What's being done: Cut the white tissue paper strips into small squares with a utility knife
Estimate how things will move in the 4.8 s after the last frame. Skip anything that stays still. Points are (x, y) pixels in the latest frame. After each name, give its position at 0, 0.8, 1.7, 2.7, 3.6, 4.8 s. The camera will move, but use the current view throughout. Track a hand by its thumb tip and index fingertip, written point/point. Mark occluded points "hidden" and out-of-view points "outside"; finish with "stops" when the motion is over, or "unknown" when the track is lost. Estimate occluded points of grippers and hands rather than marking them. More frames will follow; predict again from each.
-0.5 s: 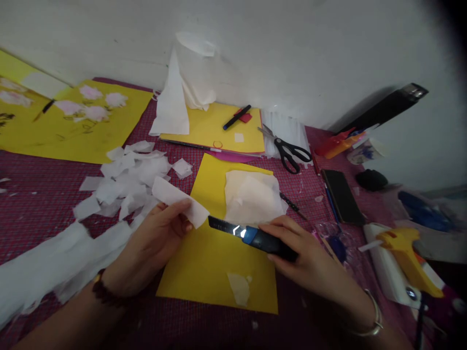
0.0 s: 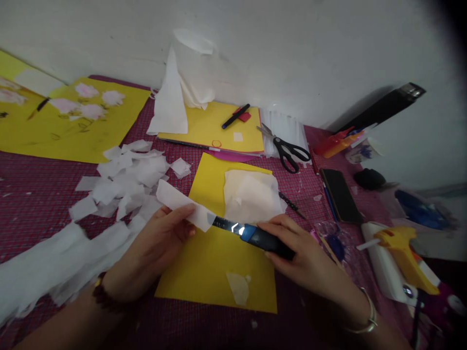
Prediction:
folded white tissue paper strip: (185, 205) (192, 209) (196, 211) (190, 228) (202, 214) (207, 218)
left hand: (201, 207)/(192, 208) (205, 210)/(199, 210) (219, 233)/(218, 211) (226, 241)/(226, 220) (201, 208)/(217, 207) (203, 210)/(222, 207)

